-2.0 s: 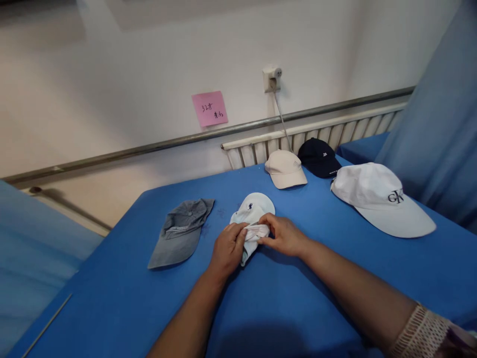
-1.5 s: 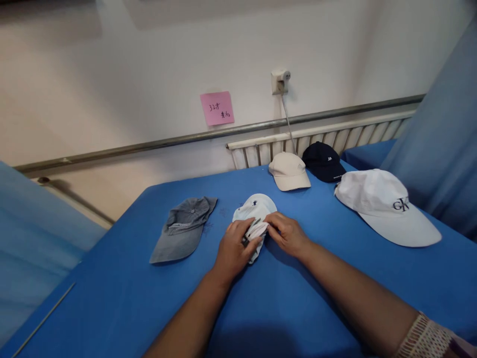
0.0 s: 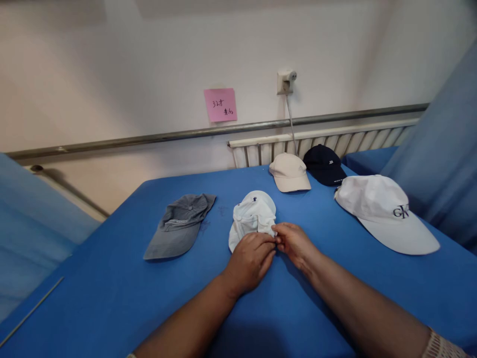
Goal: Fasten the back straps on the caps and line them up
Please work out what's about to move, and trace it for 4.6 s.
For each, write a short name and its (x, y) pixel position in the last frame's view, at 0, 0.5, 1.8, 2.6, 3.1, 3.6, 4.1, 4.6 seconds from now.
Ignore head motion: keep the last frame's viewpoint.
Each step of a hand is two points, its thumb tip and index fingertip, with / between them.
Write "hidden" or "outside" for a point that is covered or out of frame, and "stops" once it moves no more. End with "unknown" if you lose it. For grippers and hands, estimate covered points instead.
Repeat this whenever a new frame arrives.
left hand: (272, 253)/(279, 247) (255, 239)/(257, 226) (263, 241)/(265, 233) (261, 238)/(262, 238) (265, 243)/(262, 236) (256, 239)/(261, 233) (256, 242)/(259, 236) (250, 239)/(256, 237)
right hand: (270, 226)/(276, 232) (273, 225)/(277, 228) (268, 225)/(272, 229) (267, 224)/(271, 228) (268, 223)/(271, 227) (267, 224)/(268, 230) (269, 240)/(260, 233) (265, 235)/(266, 229)

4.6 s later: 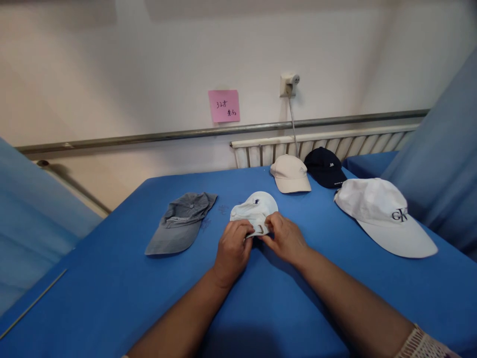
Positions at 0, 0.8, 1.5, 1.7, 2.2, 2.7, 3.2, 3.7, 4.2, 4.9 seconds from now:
white cap with navy polo player logo: (253, 214) (254, 214) (255, 213) (259, 215) (254, 214) (259, 225) (259, 234) (262, 231) (259, 230) (255, 237)
left hand: (249, 237)/(255, 235) (256, 242)/(261, 240) (244, 233)/(246, 232) (259, 245)/(256, 237) (232, 227)/(232, 225) (244, 236)/(246, 242) (243, 244)/(249, 239) (241, 232)/(239, 233) (235, 229)/(232, 231) (244, 231)/(244, 215)
right hand: (265, 234)/(266, 228) (273, 230)/(267, 226) (280, 225)/(273, 219) (283, 219)/(281, 214) (279, 228)/(272, 219) (284, 218)/(278, 216) (269, 230)/(269, 226) (282, 218)/(283, 221) (279, 220)/(281, 222) (269, 236)/(271, 239)

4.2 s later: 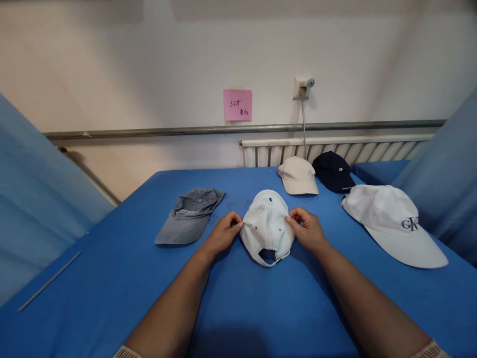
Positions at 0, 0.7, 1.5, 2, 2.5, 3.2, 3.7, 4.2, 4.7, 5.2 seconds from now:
white cap with navy polo player logo: (267, 227) (264, 232) (262, 237) (261, 237) (260, 236) (257, 239) (259, 242) (258, 249) (263, 241) (263, 254)
left hand: (244, 224)/(241, 226) (254, 226)/(254, 211) (253, 226)/(249, 221) (251, 226)/(250, 223) (249, 223)/(247, 219) (243, 222)/(247, 216) (242, 222)/(248, 216) (250, 230)/(256, 223) (245, 223)/(252, 216) (239, 217)/(243, 208)
right hand: (287, 219)/(289, 221) (278, 232)/(280, 236) (276, 228)/(274, 227) (278, 234)/(272, 234) (277, 236)/(270, 232) (274, 236)/(272, 228) (278, 230)/(278, 232) (278, 227)/(275, 217) (284, 222)/(284, 219) (274, 234)/(277, 235)

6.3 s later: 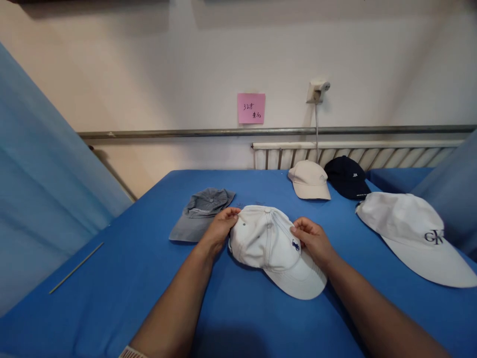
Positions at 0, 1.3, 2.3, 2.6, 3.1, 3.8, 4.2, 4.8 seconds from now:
white cap with navy polo player logo: (273, 248) (274, 263) (274, 248) (258, 265) (258, 262) (263, 262) (264, 263) (265, 257)
left hand: (242, 217)/(240, 214) (244, 212)/(243, 214) (247, 215)/(244, 218) (250, 216)/(247, 219) (251, 216)/(247, 220) (243, 211)/(240, 216) (260, 233)/(258, 238) (254, 223)/(251, 228)
right hand: (291, 227)/(296, 232) (288, 239)/(292, 242) (285, 233)/(292, 238) (281, 242)/(287, 246) (286, 239)/(281, 236) (290, 237)/(288, 234) (288, 237)/(288, 235) (293, 225)/(294, 225)

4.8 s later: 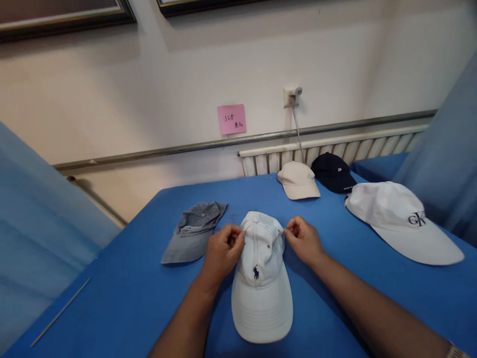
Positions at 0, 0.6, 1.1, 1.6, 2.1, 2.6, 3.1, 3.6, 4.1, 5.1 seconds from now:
white cap with navy polo player logo: (261, 267) (261, 267) (261, 268) (261, 266) (260, 265) (259, 265) (261, 262) (259, 261) (268, 261) (271, 260)
left hand: (245, 235)/(243, 240) (247, 235)/(245, 239) (248, 235)/(246, 239) (247, 234)/(244, 239) (243, 230)/(239, 236) (244, 231)/(242, 237) (245, 232)/(242, 237) (244, 230)/(240, 236) (244, 231)/(241, 237) (261, 222)/(266, 216)
right hand: (286, 230)/(287, 230) (277, 228)/(277, 228) (277, 238)/(274, 227) (282, 227)/(282, 222) (283, 227)/(285, 224) (281, 232)/(277, 227) (283, 228)/(284, 227) (271, 245)/(277, 250) (275, 237)/(281, 246) (278, 235)/(283, 241)

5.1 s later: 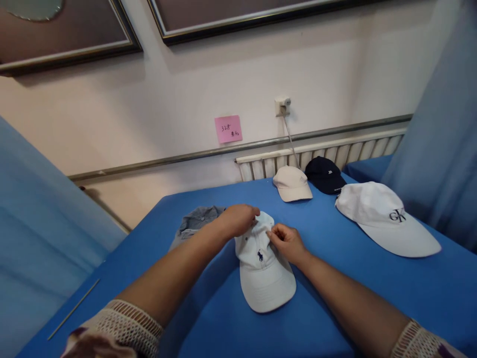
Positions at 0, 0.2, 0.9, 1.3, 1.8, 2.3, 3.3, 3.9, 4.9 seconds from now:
white cap with navy polo player logo: (262, 257) (263, 255) (263, 256) (262, 254) (261, 253) (292, 240) (338, 221) (335, 225) (338, 233)
left hand: (253, 222)/(258, 217) (252, 223)/(258, 216) (251, 218)/(257, 210) (252, 224)/(254, 216) (253, 219)/(250, 214) (288, 202)/(282, 197) (335, 188)/(328, 184) (272, 230)/(271, 232) (268, 245)/(270, 244)
right hand: (268, 233)/(273, 239) (270, 231)/(275, 237) (272, 233)/(275, 238) (270, 233)/(273, 239) (278, 275)/(280, 251) (331, 271)/(320, 268) (380, 257)/(375, 256) (374, 260)/(371, 257) (380, 275)/(378, 261)

